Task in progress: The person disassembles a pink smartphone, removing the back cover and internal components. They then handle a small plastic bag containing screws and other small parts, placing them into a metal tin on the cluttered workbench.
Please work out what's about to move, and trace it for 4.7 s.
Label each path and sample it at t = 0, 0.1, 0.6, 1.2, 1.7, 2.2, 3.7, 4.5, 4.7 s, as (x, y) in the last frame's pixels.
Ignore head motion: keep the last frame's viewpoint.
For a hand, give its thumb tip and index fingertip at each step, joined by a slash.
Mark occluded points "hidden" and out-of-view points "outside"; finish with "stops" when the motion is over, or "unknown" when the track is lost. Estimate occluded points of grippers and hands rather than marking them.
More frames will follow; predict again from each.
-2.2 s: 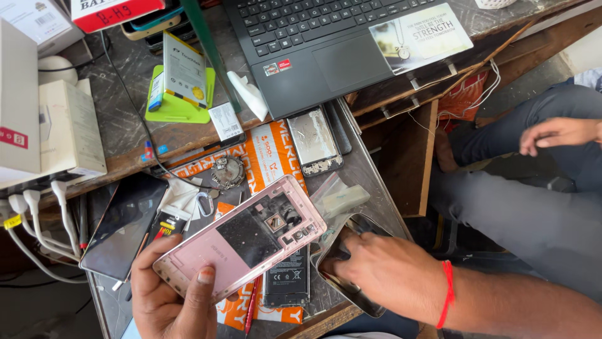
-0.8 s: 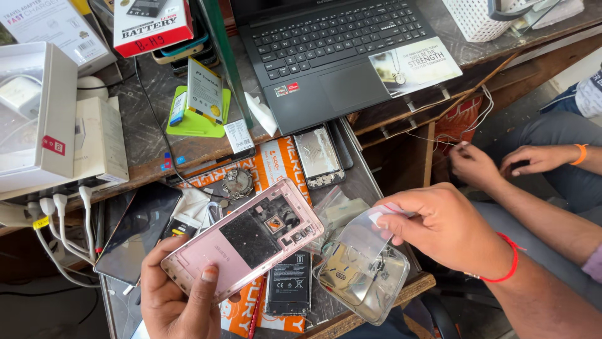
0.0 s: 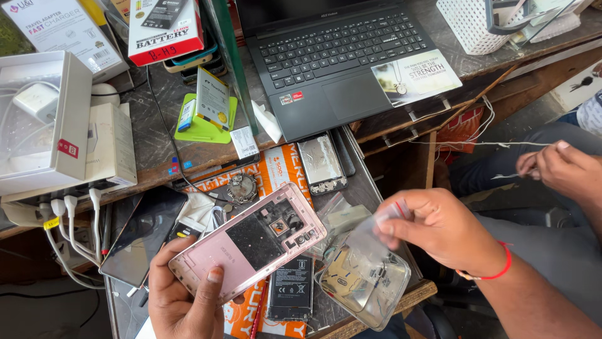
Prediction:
pink phone back cover: (247, 245) (246, 245) (240, 243) (236, 241) (231, 242) (237, 245) (238, 241) (254, 245) (253, 247)
small clear zip bag with red strip: (376, 232) (360, 218) (316, 211) stops
left hand: (215, 268)/(188, 239) (215, 268)/(187, 240) (209, 268)/(183, 241) (205, 266)/(179, 241) (202, 268)/(173, 242) (205, 271)/(177, 246) (209, 266)/(181, 239) (221, 268)/(198, 240) (223, 269)/(198, 240)
right hand: (384, 225)/(375, 222) (367, 213)/(363, 208) (366, 279)/(360, 269) (355, 291)/(359, 287) (351, 296)/(357, 295) (348, 287)/(352, 284) (350, 288)/(356, 286) (350, 274)/(348, 273) (349, 277)/(347, 275)

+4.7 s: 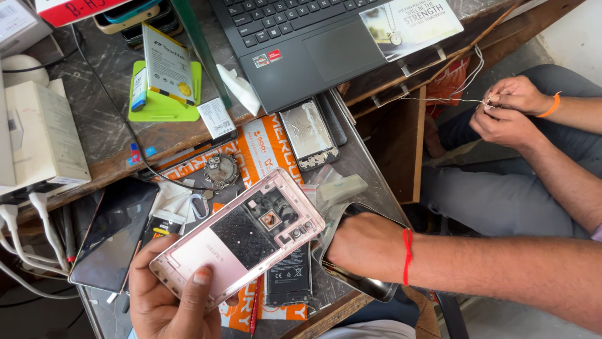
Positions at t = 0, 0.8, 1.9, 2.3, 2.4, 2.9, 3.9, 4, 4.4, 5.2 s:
pink phone back cover: (238, 240) (237, 238) (269, 240) (284, 251) (285, 249) (269, 239) (266, 236) (268, 236) (270, 232) (269, 229)
metal tin: (362, 252) (357, 268) stops
left hand: (205, 269)/(172, 241) (204, 268)/(169, 241) (231, 309)/(224, 295) (295, 297)/(304, 269) (292, 295)/(301, 271) (283, 282)/(284, 276) (271, 283)/(277, 263) (271, 285)/(278, 263) (266, 282)/(281, 259) (277, 275)/(283, 256)
right hand: (346, 256)/(343, 254) (371, 272)/(375, 260) (310, 239)/(312, 234) (312, 254)/(310, 251) (310, 257)/(310, 252) (317, 211)/(285, 166) (321, 228)/(301, 196) (322, 228)/(304, 197) (323, 220)/(301, 188) (321, 216)/(299, 183)

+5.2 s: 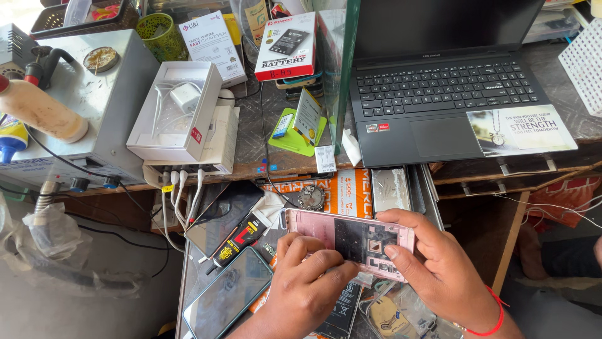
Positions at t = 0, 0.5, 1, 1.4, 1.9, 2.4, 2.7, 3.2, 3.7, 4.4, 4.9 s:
right hand: (390, 251)/(379, 220) (386, 251)/(375, 219) (384, 249)/(372, 218) (387, 244)/(374, 210) (384, 248)/(371, 213) (378, 253)/(367, 215) (377, 253)/(365, 217) (386, 261)/(378, 224) (392, 280)/(387, 242) (391, 278)/(386, 238) (388, 275)/(384, 236)

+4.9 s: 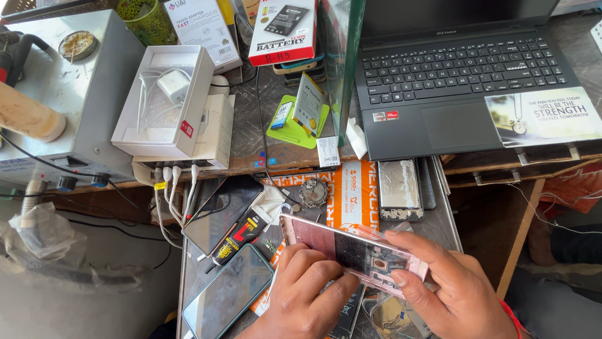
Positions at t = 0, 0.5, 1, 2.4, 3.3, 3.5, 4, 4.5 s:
left hand: (347, 297)/(356, 274) (345, 290)/(354, 270) (349, 281)/(354, 268) (349, 288)/(358, 277) (346, 288)/(355, 268) stops
right hand: (398, 278)/(394, 235) (396, 272)/(388, 230) (392, 264)/(381, 220) (389, 258)/(377, 213) stops

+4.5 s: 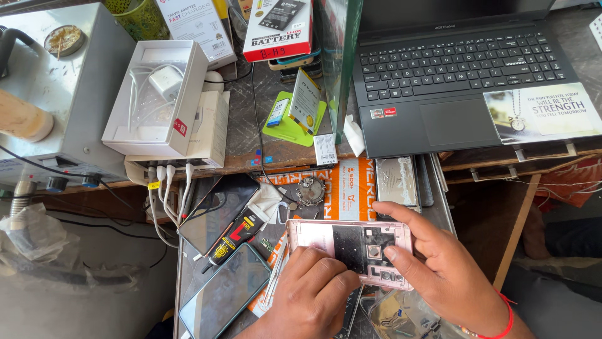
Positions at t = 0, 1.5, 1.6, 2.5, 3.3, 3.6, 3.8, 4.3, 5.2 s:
pink phone back cover: (350, 253) (355, 264) (356, 266) (365, 276) (364, 255) (362, 257) (360, 260) (359, 256) (370, 211)
left hand: (344, 289)/(356, 277) (349, 297)/(352, 293) (348, 300)/(352, 294) (361, 318)/(356, 309) (350, 292)/(349, 282) (354, 295)/(357, 280) (357, 297)/(360, 280) (358, 292)/(355, 279) (358, 315)/(354, 296)
right hand: (390, 253)/(376, 209) (389, 251)/(367, 214) (389, 251)/(366, 219) (394, 250)/(373, 245) (385, 299)/(396, 265) (387, 310)/(409, 279) (395, 308)/(411, 276) (395, 283)/(402, 259) (394, 253)/(410, 229)

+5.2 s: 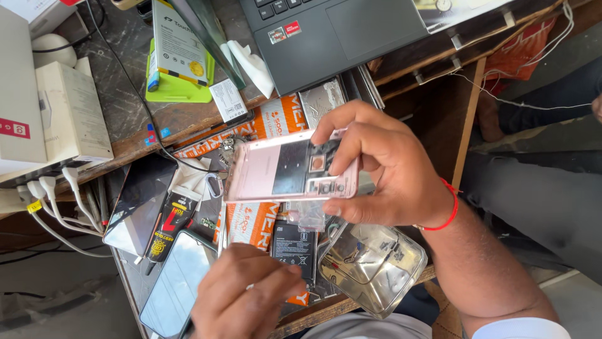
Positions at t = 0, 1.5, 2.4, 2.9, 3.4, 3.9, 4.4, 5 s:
pink phone back cover: (293, 169) (224, 200) (234, 199) (238, 203) (231, 203) (227, 203) (228, 206) (236, 206)
metal tin: (373, 264) (373, 264) (371, 265) (394, 259) (418, 238) (392, 250) (382, 252) (382, 252)
left hand: (306, 284)/(294, 270) (188, 230)/(187, 224) (197, 232)/(193, 228) (200, 234)/(196, 230) (194, 235)/(191, 226) stops
right hand: (329, 210)/(343, 176) (337, 220)/(326, 167) (418, 260)/(411, 240) (448, 258)/(448, 245) (470, 225)/(472, 213) (441, 239)/(437, 224) (437, 239)/(436, 218) (390, 269)/(389, 264)

